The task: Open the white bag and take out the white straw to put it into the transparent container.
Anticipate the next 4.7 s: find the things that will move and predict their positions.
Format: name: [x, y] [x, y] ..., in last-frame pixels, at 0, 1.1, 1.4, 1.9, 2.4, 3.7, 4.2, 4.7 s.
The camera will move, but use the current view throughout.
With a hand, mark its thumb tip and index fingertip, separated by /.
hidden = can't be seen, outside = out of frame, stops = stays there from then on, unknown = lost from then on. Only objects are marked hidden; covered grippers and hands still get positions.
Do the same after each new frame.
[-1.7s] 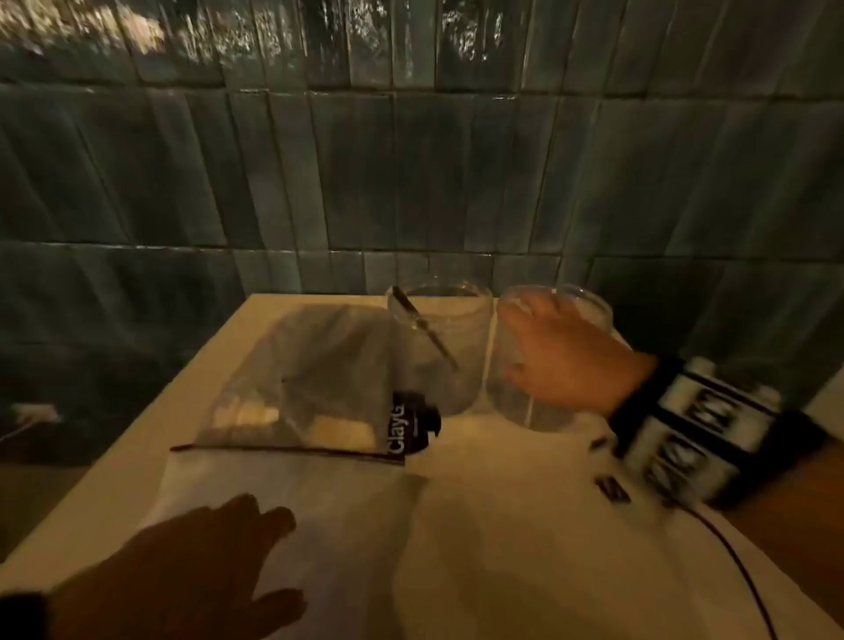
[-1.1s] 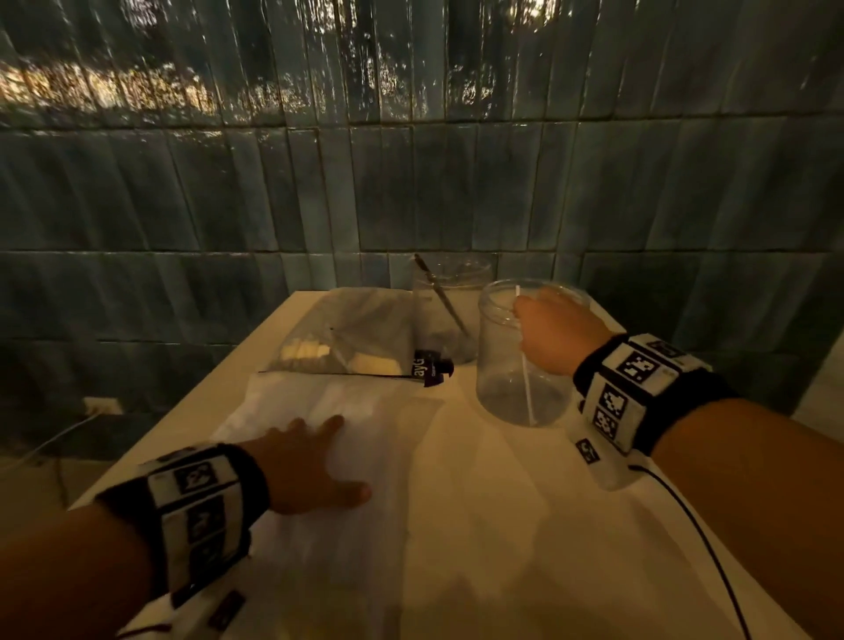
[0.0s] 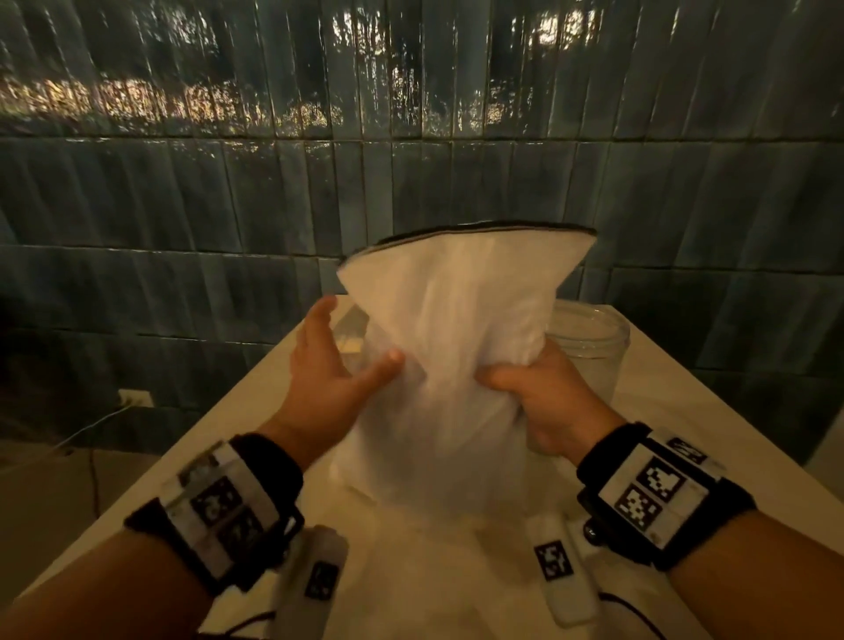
white zip bag: [446, 369] [420, 390] [410, 398] [411, 412] [410, 415] [415, 412] [415, 383] [418, 397]
left hand: [412, 344]/[346, 289] [398, 356]/[358, 290] [349, 283]/[333, 244] [331, 257]/[341, 255] [262, 263]/[281, 270] [395, 398]/[384, 370] [412, 412]/[403, 368] [416, 427]/[401, 364]
right hand: [472, 378]/[472, 325] [333, 277]/[316, 229] [341, 266]/[330, 237] [338, 255]/[344, 265] [466, 273]/[468, 281] [451, 301]/[473, 288] [417, 371]/[448, 302] [419, 417]/[443, 334]

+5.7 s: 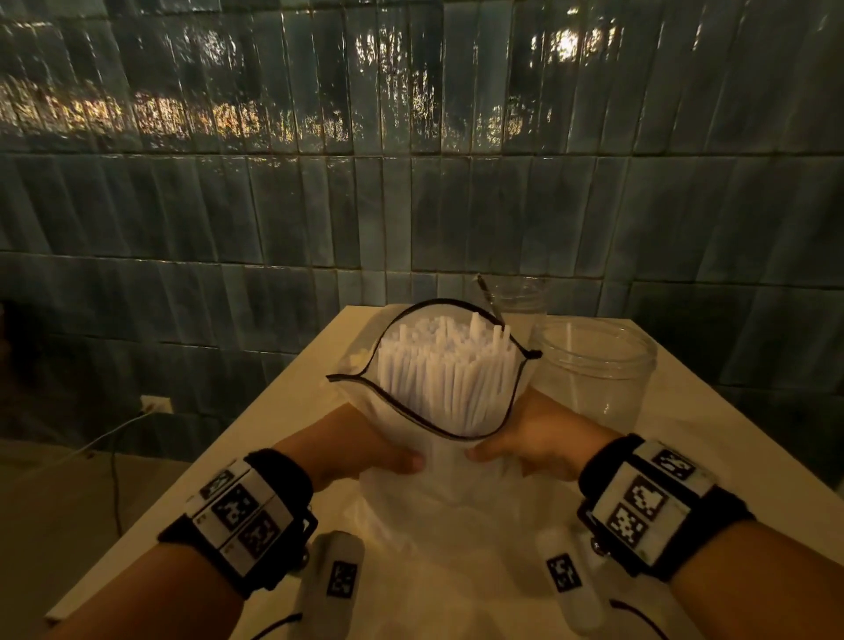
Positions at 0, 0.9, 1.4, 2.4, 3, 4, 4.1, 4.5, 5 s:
white zip bag: [442, 429] [445, 437] [441, 453] [460, 456] [466, 463] [470, 454] [473, 451] [480, 442] [473, 435]
bunch of white straws: hidden hidden hidden [499, 376] [502, 380] [516, 375] [519, 372] [558, 311] [632, 204]
left hand: [430, 462]/[423, 402] [482, 395]/[486, 323] [478, 400]/[476, 325] [485, 359]/[481, 343] [501, 362]/[494, 345] [488, 350]/[482, 342] [485, 346]/[482, 345] [489, 340]/[484, 341] [492, 342]/[487, 340]
right hand: [461, 458]/[458, 398] [503, 372]/[516, 332] [458, 425]/[441, 369] [474, 401]/[462, 377] [471, 415]/[464, 387] [490, 389]/[482, 352] [491, 389]/[486, 353] [526, 298]/[521, 297] [586, 194]/[582, 188]

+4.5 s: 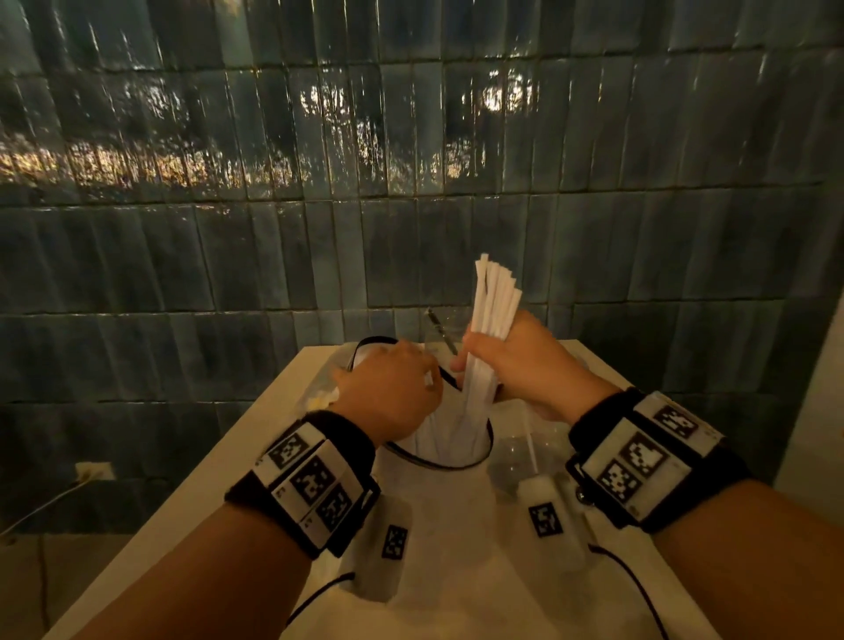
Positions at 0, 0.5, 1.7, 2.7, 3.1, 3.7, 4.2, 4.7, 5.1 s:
white zip bag: [435, 475] [427, 469] [426, 470] [426, 493] [421, 482] [423, 475] [417, 469] stops
bunch of white straws: [485, 346] [530, 254] [509, 405] stops
left hand: [436, 375]/[433, 375] [438, 376]/[435, 374] [441, 381]/[436, 377] [454, 405]/[460, 399] [449, 399]/[453, 328] [442, 384]/[449, 350] [433, 386]/[435, 364] [446, 392]/[437, 355] [436, 388]/[434, 373]
right hand: [464, 333]/[460, 332] [506, 238]/[503, 233] [483, 340]/[499, 306] [412, 454]/[400, 402] [419, 427]/[418, 382] [427, 431]/[420, 397] [433, 411]/[422, 377] [433, 410]/[421, 379] [430, 422]/[426, 405]

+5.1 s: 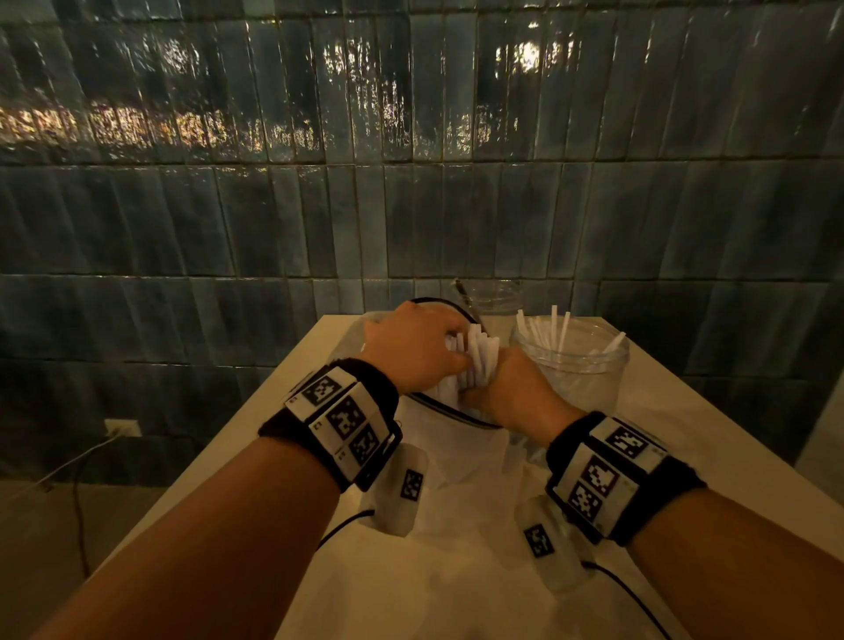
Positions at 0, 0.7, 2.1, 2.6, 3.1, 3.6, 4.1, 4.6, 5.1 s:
white zip bag: [448, 442] [458, 424] [457, 421] [459, 427] stops
bunch of white straws: [481, 363] [511, 299] [544, 391] hidden hidden hidden hidden hidden hidden
left hand: [471, 357]/[468, 342] [469, 343]/[466, 337] [472, 344]/[473, 347] [472, 343]/[471, 341] [475, 349]/[476, 327] [466, 348]/[471, 305] [474, 351]/[472, 294] [466, 343]/[464, 323] [461, 342]/[455, 328]
right hand: [462, 391]/[458, 374] [491, 279]/[491, 271] [507, 305]/[503, 277] [454, 395]/[457, 349] [456, 379]/[445, 352] [449, 373]/[451, 345] [461, 373]/[447, 336] [461, 366]/[453, 347] [469, 367]/[460, 353]

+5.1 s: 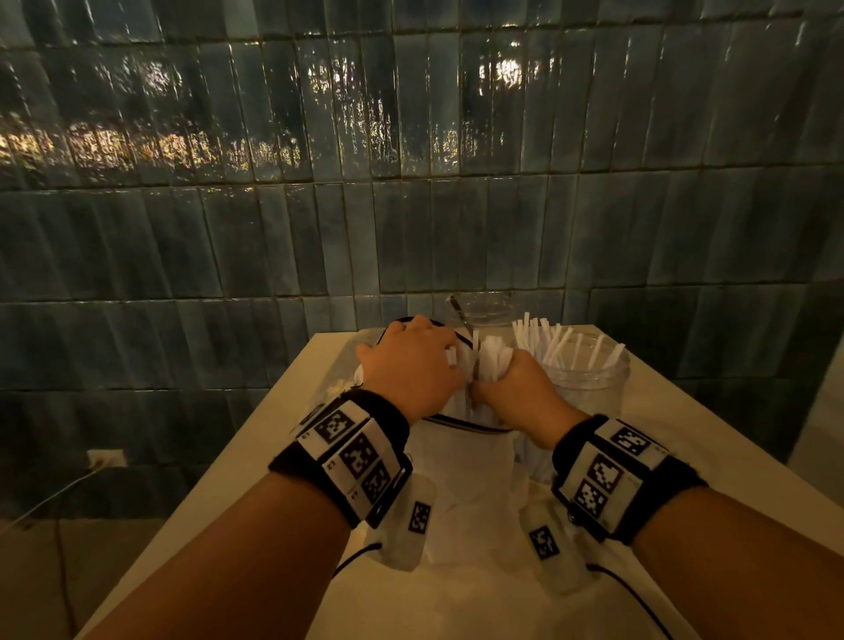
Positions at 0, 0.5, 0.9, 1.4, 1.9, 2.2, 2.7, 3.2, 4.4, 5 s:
bunch of white straws: [492, 369] [493, 359] [545, 291] [590, 262] [561, 356] [559, 393] hidden hidden hidden hidden
left hand: [462, 363]/[455, 349] [478, 364]/[467, 353] [473, 359]/[466, 345] [470, 354]/[468, 351] [472, 358]/[467, 349] [473, 356]/[467, 343] [472, 359]/[469, 346] [474, 364]/[474, 357] [484, 380]/[479, 347] [477, 370]/[470, 357]
right hand: [472, 388]/[462, 374] [466, 358]/[466, 353] [514, 246]/[522, 243] [551, 219]/[556, 212] [528, 317]/[540, 296] [517, 323]/[546, 276] [508, 334]/[513, 326] [464, 420]/[480, 404] [472, 418]/[465, 411] [475, 408]/[464, 383]

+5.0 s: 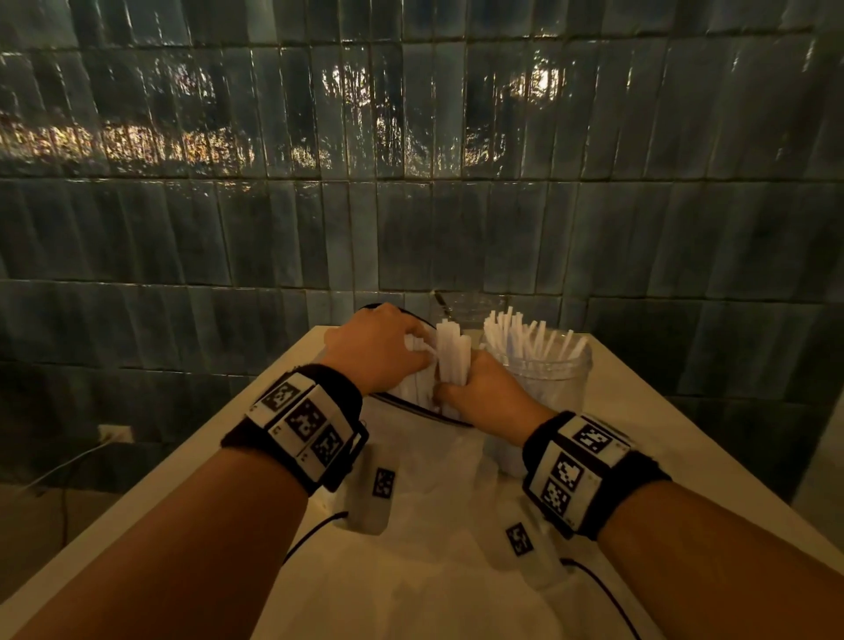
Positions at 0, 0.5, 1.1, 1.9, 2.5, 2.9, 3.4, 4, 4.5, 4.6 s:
bunch of white straws: [452, 363] [475, 324] [532, 265] [508, 349] hidden hidden hidden hidden hidden hidden
left hand: [434, 352]/[431, 341] [427, 348]/[429, 341] [432, 343]/[434, 341] [429, 347]/[430, 343] [427, 345]/[428, 342] [427, 345]/[428, 341] [424, 347]/[427, 340] [414, 354]/[419, 345] [413, 359]/[412, 360] [416, 360]/[410, 361]
right hand: [431, 388]/[424, 364] [450, 321]/[457, 313] [510, 241]/[513, 231] [475, 324]/[508, 281] [468, 297]/[472, 272] [466, 314]/[481, 325] [475, 309]/[480, 299] [419, 401]/[437, 410] [403, 404]/[427, 336] [404, 406]/[424, 336]

